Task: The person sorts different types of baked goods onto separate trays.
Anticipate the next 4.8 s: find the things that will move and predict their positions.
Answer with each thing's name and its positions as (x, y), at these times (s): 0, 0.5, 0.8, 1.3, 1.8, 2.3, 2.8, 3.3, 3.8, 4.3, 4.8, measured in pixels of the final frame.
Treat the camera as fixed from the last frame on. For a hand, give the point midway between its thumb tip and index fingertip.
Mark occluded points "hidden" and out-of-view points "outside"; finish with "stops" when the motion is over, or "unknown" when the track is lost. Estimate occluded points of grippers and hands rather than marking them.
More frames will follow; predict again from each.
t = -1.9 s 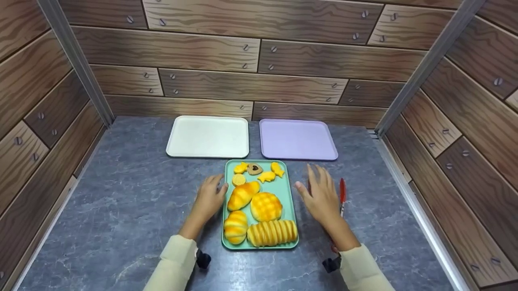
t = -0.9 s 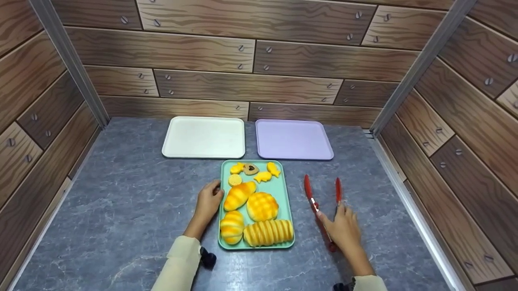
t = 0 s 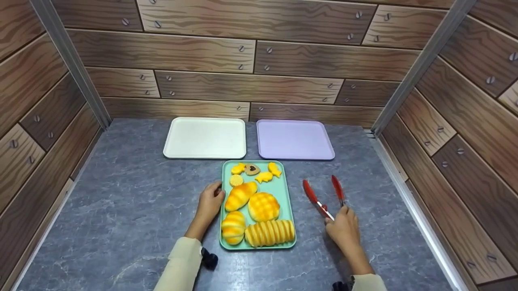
red-tipped metal tongs: (332, 208) (332, 205) (328, 201) (316, 192) (305, 188) (300, 183) (297, 182) (293, 181) stops
right hand: (341, 215) (339, 211) (336, 208) (324, 199) (314, 195) (309, 188) (305, 187) (302, 187) (301, 187) (303, 189) (300, 184)

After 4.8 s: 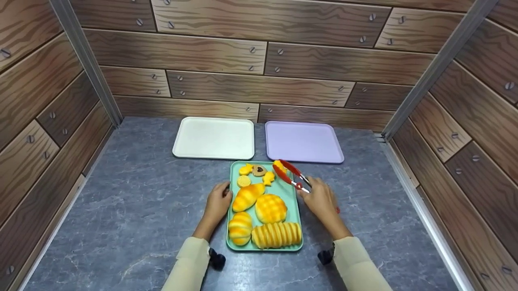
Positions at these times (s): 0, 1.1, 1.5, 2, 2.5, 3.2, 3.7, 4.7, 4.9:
red-tipped metal tongs: (302, 183) (277, 167) (268, 160) (263, 157) (265, 158) (294, 181) (299, 188) stops
yellow fish-shaped biscuit: (280, 166) (258, 156) (249, 150) (245, 150) stops
right hand: (307, 187) (284, 171) (276, 164) (270, 162) (273, 162) (301, 185) (306, 192) stops

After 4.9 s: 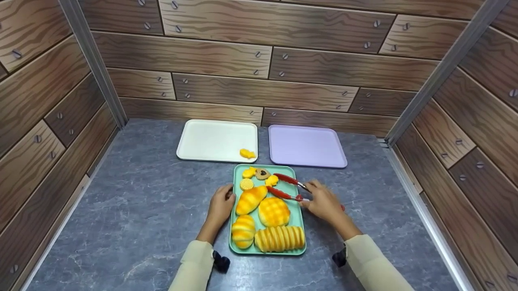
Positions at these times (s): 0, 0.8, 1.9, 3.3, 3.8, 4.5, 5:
red-tipped metal tongs: (300, 192) (298, 184) (272, 156) (273, 153) (281, 172) (294, 187) (290, 186)
yellow fish-shaped biscuit: (272, 181) (272, 169) (254, 142) (249, 143) stops
right hand: (307, 196) (305, 188) (280, 163) (279, 159) (289, 176) (302, 191) (297, 189)

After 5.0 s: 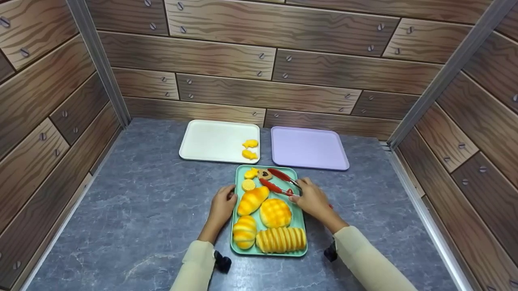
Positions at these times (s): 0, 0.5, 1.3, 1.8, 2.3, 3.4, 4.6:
red-tipped metal tongs: (292, 188) (292, 185) (266, 162) (256, 161) (263, 165) (287, 182) (282, 180)
brown heart-shaped cookie: (265, 175) (266, 170) (242, 150) (235, 151) stops
right hand: (298, 191) (299, 188) (274, 167) (265, 166) (272, 170) (294, 186) (289, 183)

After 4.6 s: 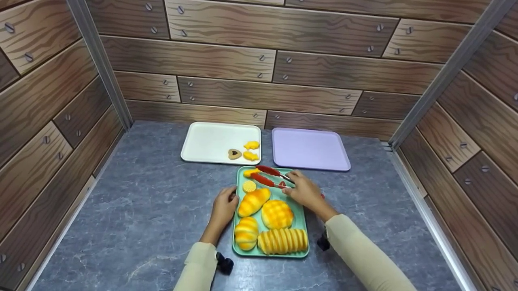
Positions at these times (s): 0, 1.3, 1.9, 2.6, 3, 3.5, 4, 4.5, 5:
red-tipped metal tongs: (283, 181) (259, 165) (246, 162) (241, 162) (247, 159) (276, 172) (283, 180) stops
yellow fish-shaped biscuit: (251, 172) (231, 154) (222, 154) stops
right hand: (290, 184) (267, 169) (254, 169) (249, 168) (254, 168) (283, 176) (289, 183) stops

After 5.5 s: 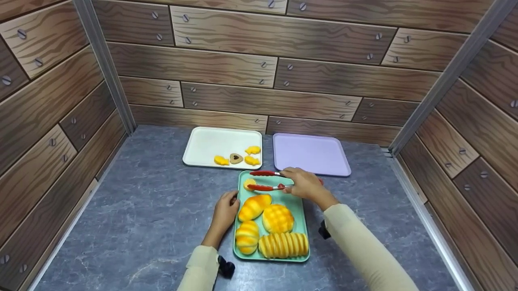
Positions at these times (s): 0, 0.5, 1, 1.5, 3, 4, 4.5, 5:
red-tipped metal tongs: (281, 181) (280, 184) (280, 184) (275, 176) (254, 157) (297, 196) (318, 215) (317, 218)
small round yellow cracker: (250, 185) (250, 185) (250, 181) (247, 168) (239, 149) stops
right hand: (288, 184) (287, 187) (287, 186) (282, 179) (263, 163) (304, 200) (324, 218) (323, 219)

